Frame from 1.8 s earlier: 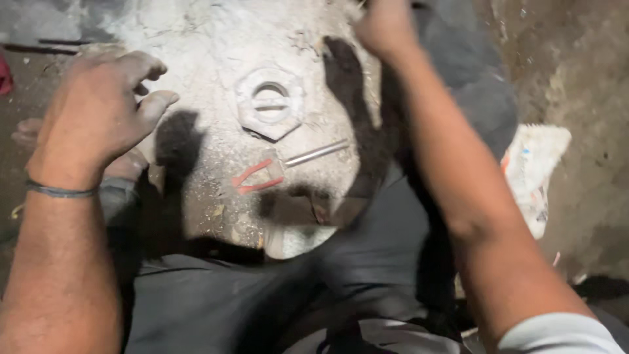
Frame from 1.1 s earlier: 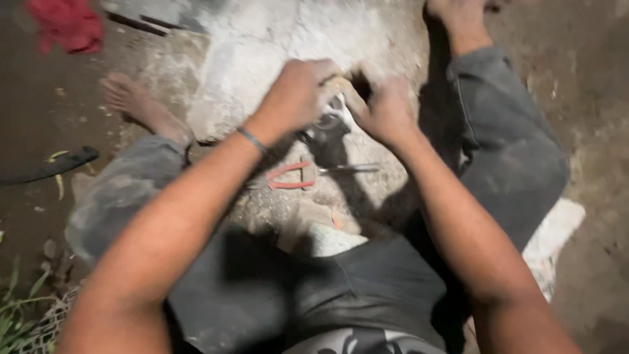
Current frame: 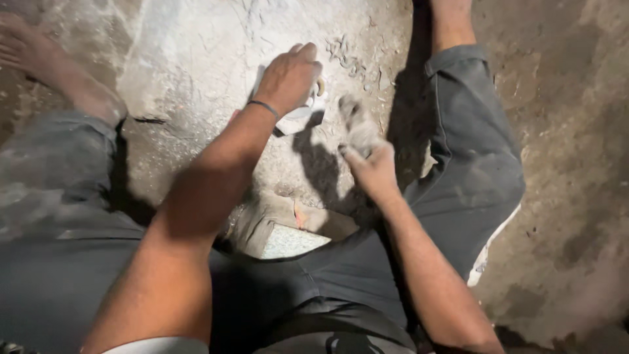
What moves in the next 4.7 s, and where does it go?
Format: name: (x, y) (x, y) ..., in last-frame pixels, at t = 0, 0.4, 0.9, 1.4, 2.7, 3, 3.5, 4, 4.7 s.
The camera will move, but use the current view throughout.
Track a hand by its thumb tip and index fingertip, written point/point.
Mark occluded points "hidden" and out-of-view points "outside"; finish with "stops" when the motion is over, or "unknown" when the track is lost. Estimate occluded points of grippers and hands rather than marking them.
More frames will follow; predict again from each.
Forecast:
metal-handled hammer: (356, 126) (360, 131) (357, 119) (402, 102) (355, 111) (345, 115) (344, 122) (398, 111) (349, 117)
small curved copper strip: (320, 86) (326, 85) (326, 85) (325, 87) hidden hidden hidden (329, 96) hidden
left hand: (308, 77)/(309, 81) (318, 77)/(314, 80) (318, 79)/(318, 77) (313, 82)/(320, 77) (319, 104)/(317, 101) (312, 104)/(313, 104) (309, 104)/(316, 102) (315, 104)/(313, 104) (315, 106)/(315, 105)
right hand: (345, 148)/(352, 151) (334, 123)/(342, 131) (336, 129)/(338, 139) (367, 109)/(381, 116) (339, 125)/(340, 136) (333, 127)/(340, 137) (336, 134)/(337, 140) (358, 123)/(361, 130) (335, 132)/(340, 143)

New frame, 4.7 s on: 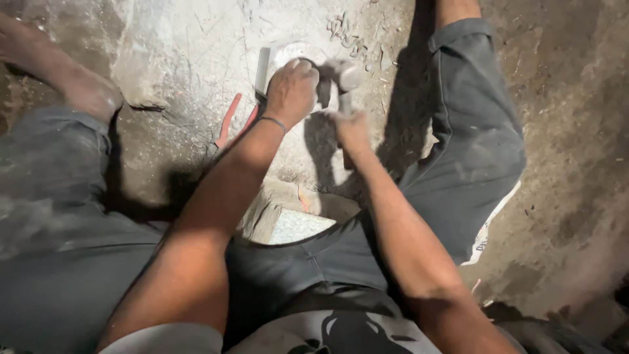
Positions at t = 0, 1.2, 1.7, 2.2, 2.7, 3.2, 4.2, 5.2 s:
metal-handled hammer: (345, 96) (370, 95) (362, 105) (329, 130) (340, 101) (378, 85) (388, 85) (312, 143)
small curved copper strip: hidden (324, 71) (326, 69) (345, 76) (332, 78) (328, 78) (327, 75) (340, 95)
left hand: (310, 85)/(310, 84) (329, 73)/(305, 94) (329, 69)/(307, 77) (343, 67)/(329, 64) (319, 75)/(324, 68) (311, 80)/(314, 77) (314, 77)/(314, 76) (334, 103)/(332, 104)
right hand: (332, 113)/(337, 124) (346, 110)/(348, 118) (340, 117)/(348, 129) (343, 86)/(352, 90) (330, 112)/(340, 119) (359, 94)/(364, 106) (353, 103)/(359, 114) (346, 103)/(341, 92)

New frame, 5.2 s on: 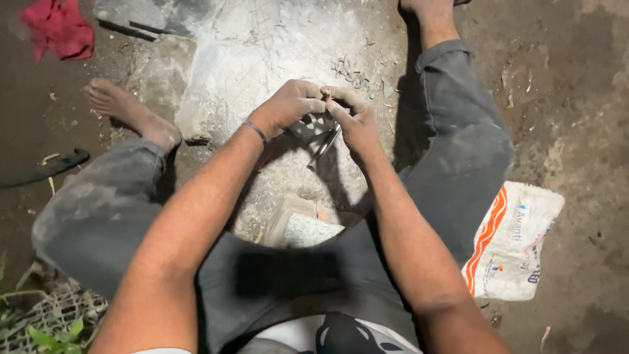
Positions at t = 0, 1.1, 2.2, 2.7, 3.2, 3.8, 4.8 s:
red-handled pliers: (255, 132) (255, 132) (255, 132) (255, 132) (255, 132) (265, 148) (299, 133)
small curved copper strip: (327, 98) hidden (279, 95) (282, 92) (274, 89) (253, 68) (246, 61)
left hand: (324, 106)/(324, 108) (228, 71)/(213, 51) (273, 100)/(281, 90) (273, 93)/(279, 85) (269, 87)/(275, 80) (250, 70)/(262, 61) (240, 52)/(248, 54)
right hand: (331, 103)/(327, 95) (317, 116)/(323, 116) (288, 101)/(287, 97) (288, 105)/(292, 95) (280, 110)/(287, 98) (263, 168)/(252, 155) (292, 151)/(299, 144)

